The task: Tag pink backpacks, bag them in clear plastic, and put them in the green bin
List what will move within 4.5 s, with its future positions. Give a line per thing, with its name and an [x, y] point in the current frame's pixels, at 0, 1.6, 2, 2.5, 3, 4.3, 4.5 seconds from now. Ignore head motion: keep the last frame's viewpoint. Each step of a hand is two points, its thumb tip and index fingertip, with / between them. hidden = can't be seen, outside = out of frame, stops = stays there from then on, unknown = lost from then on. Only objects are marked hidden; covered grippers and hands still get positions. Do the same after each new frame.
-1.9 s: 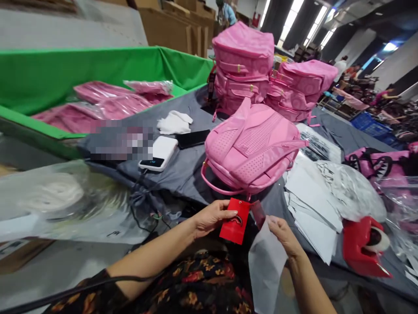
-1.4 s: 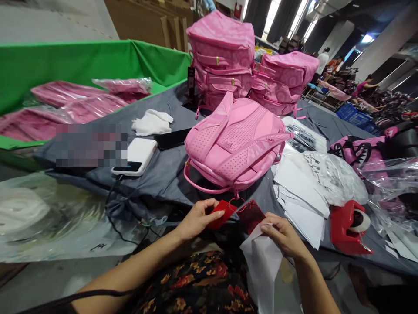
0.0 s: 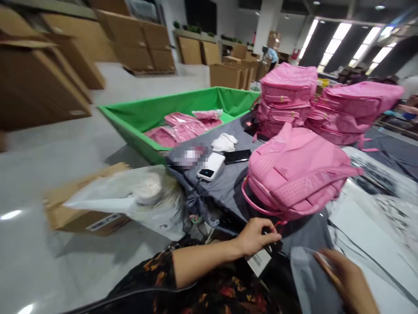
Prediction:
red and black hang tags: [263, 256] [279, 250] [277, 251] [277, 254] [274, 250] [271, 248] [270, 253]
white tissue paper sheet: hidden [285, 268] [285, 268] [288, 268] [288, 266] [276, 274] [275, 276]
left hand: [282, 239]/[277, 239] [282, 228]/[280, 224] [277, 226]/[282, 220] [280, 217]/[279, 215] [281, 216]/[280, 213] [280, 214]/[283, 218] [281, 216]/[284, 218]

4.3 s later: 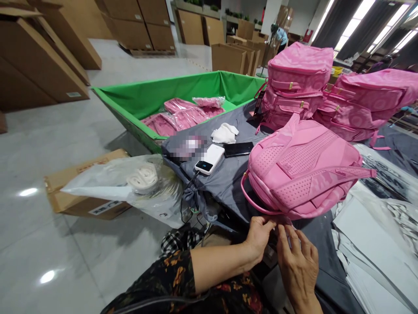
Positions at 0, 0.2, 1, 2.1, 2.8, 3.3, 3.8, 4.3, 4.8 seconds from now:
red and black hang tags: [271, 253] [270, 258] [275, 257] [281, 256] [279, 265] stops
white tissue paper sheet: [276, 281] [273, 283] [277, 274] [291, 277] [279, 270] [280, 273] [281, 275] [282, 278] [281, 274]
left hand: [284, 218]/[286, 221] [285, 220]/[288, 221] [285, 223]/[283, 222] [289, 223]/[293, 223] [301, 236]/[288, 230] unknown
right hand: [284, 239]/[281, 226] [282, 239]/[279, 226] [290, 224]/[288, 224] [290, 222]/[290, 229] outside outside outside [300, 241]/[302, 251] [301, 239]/[296, 243]

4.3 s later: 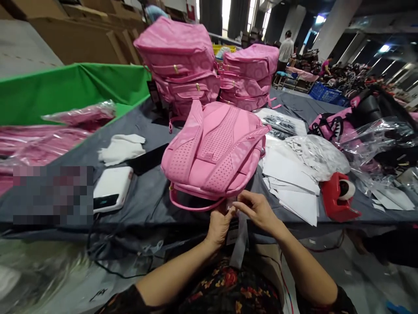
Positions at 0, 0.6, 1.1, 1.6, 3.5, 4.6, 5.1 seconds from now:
pink backpack: [214, 152] [214, 152] [214, 152] [214, 152] [214, 152] [221, 174] [223, 156]
white tissue paper sheet: [240, 237] [241, 235] [242, 227] [239, 227] [246, 233] hidden hidden
left hand: [239, 204]/[237, 199] [232, 202]/[234, 197] [234, 199]/[238, 199] [230, 198]/[234, 193] [85, 180]/[83, 168] [184, 110]/[177, 109] unknown
right hand: [234, 203]/[241, 209] [241, 200]/[239, 205] [236, 201]/[241, 198] [234, 203]/[238, 204] unknown

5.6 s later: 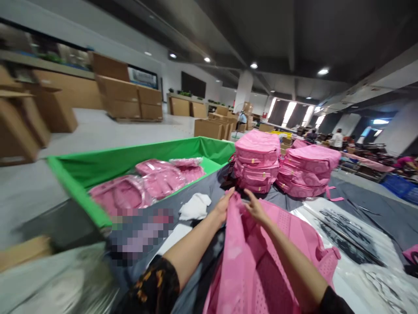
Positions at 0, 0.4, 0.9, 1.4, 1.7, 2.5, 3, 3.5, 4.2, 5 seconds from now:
pink backpack: [269, 260] [269, 312] [276, 307] [283, 282] [283, 270] [293, 280] [292, 306] [283, 294] [283, 292] [271, 294]
left hand: [244, 187]/[241, 197] [265, 191]/[259, 206] [280, 208]/[277, 217] [306, 232]/[312, 229] [323, 251]/[324, 243] [364, 267]/[371, 265] outside [273, 231]/[265, 240] [279, 210]/[275, 215] [276, 224]/[273, 219]
right hand: [243, 200]/[239, 198] [264, 214]/[266, 214] outside [330, 235]/[332, 238] [335, 244]/[339, 248] [373, 257]/[374, 260] [359, 225]/[351, 228] [293, 224]/[298, 217] [295, 234]/[295, 223] [283, 232]/[288, 232]

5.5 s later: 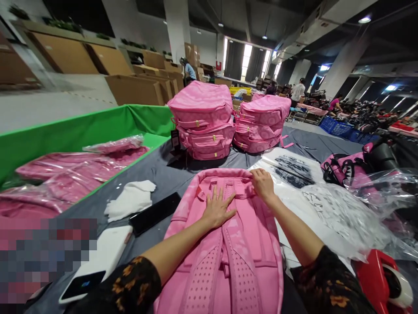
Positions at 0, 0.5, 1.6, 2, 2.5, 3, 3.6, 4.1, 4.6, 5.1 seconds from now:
pink backpack: [223, 242] [223, 232] [225, 230] [226, 231] [230, 240] [239, 240] [239, 239] [226, 232] [221, 221] [226, 238]
left hand: [236, 209]/[235, 192] [237, 202]/[236, 188] [237, 275]/[235, 274] [231, 240]/[234, 219] [231, 246]/[235, 224] [95, 270]/[103, 251] [170, 202]/[176, 189] [238, 208]/[239, 194] [236, 208]/[238, 193] [243, 207]/[242, 201]
right hand: [250, 179]/[248, 173] [249, 180]/[248, 172] [246, 205]/[240, 205] outside/[210, 312] [210, 301]/[210, 295] [225, 222]/[221, 213] [224, 222]/[220, 212] [258, 181]/[255, 179] [274, 170]/[275, 174] [260, 175]/[263, 183]

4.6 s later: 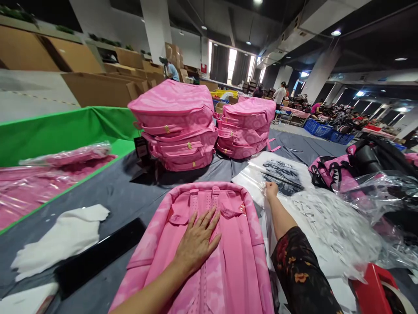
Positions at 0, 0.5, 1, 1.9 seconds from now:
pink backpack: [199, 251] [202, 283] outside outside
clear plastic bag with black print: [280, 176] [277, 187] [251, 219] [228, 242]
left hand: [218, 232]/[221, 212] [224, 237]/[224, 226] [180, 264]/[175, 254] [160, 265]/[180, 242]
right hand: [262, 179]/[264, 182] [244, 194]/[248, 203] [229, 193]/[231, 206] [285, 248]/[282, 243]

